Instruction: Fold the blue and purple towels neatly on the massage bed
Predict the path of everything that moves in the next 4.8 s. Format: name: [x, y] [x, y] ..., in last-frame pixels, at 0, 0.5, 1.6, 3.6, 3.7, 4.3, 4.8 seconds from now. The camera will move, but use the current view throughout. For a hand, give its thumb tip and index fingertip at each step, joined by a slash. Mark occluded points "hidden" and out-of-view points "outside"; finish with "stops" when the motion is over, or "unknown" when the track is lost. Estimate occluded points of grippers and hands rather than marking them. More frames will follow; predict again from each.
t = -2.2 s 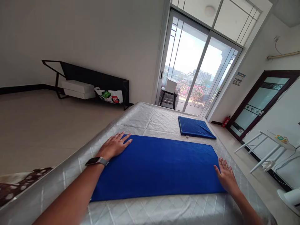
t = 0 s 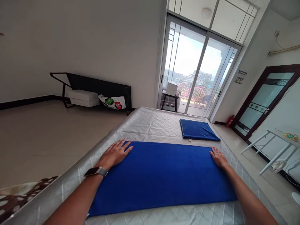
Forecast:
left hand: [128, 150]/[131, 142] [148, 145]/[148, 137] [129, 143]/[129, 137] [132, 179]/[138, 162] [140, 176]/[145, 160] [113, 177]/[119, 165] [150, 154]/[150, 146]

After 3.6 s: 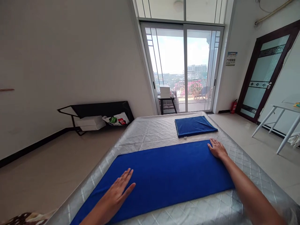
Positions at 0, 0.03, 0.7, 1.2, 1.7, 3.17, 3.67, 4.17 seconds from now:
left hand: [132, 187]/[135, 171] [139, 183]/[141, 167] [116, 188]/[122, 176] [147, 160]/[148, 152] [128, 159]/[129, 154] [123, 162]/[123, 155] [113, 202]/[122, 189] [119, 200]/[125, 187]

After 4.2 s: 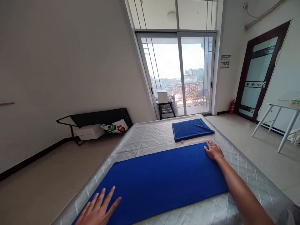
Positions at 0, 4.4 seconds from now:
blue towel: [158, 181] [177, 160]
left hand: [114, 211]/[122, 196] [131, 164]/[134, 160]
right hand: [205, 145]/[206, 140] [202, 114]/[195, 111]

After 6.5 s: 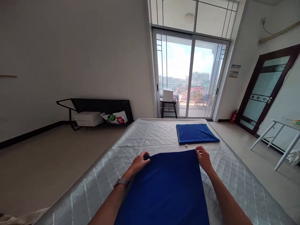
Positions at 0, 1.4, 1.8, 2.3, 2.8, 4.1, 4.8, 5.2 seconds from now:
blue towel: [168, 187] outside [168, 186] stops
left hand: [151, 158]/[150, 156] [115, 152]/[114, 146] [149, 155]/[148, 154] [147, 154]/[149, 151] unknown
right hand: [197, 150]/[194, 150] [212, 147]/[206, 142] [194, 151]/[188, 151] [194, 152]/[190, 148] [189, 157]/[188, 151] [188, 156]/[190, 149] stops

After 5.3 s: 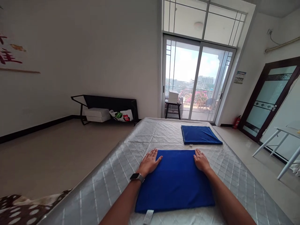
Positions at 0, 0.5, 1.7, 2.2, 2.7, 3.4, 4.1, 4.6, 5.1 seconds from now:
left hand: [161, 156]/[157, 149] [161, 156]/[157, 149] [156, 167]/[151, 158] [163, 167]/[159, 158] [187, 197]/[185, 179] [150, 209]/[150, 212] [173, 190]/[172, 175] [144, 206]/[149, 188] [187, 169]/[186, 160]
right hand: [194, 154]/[195, 149] [195, 163]/[197, 155] [195, 162]/[197, 155] [197, 177]/[200, 166] [197, 177]/[200, 166] [197, 187]/[199, 173] [197, 186]/[200, 174] [196, 172]/[198, 163] [193, 163]/[196, 156]

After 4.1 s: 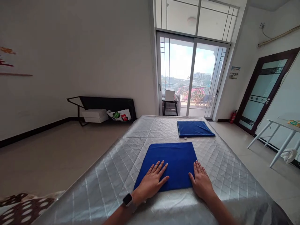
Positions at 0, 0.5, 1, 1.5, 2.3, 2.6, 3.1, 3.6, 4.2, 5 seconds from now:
left hand: [168, 176]/[168, 164] [143, 190]/[147, 176] [181, 158]/[180, 151] [159, 155]/[155, 148] [159, 155]/[154, 148] [187, 152]/[187, 146] [157, 151]/[153, 146] [159, 150]/[153, 145] [163, 149]/[161, 144] [155, 168]/[153, 158]
right hand: [189, 172]/[193, 162] [188, 160]/[191, 153] [187, 153]/[190, 147] [187, 153]/[190, 147] [186, 147]/[189, 142] [187, 148]/[189, 143] [187, 148]/[189, 142] [187, 147]/[190, 142] [187, 153]/[191, 147] [188, 153]/[191, 147]

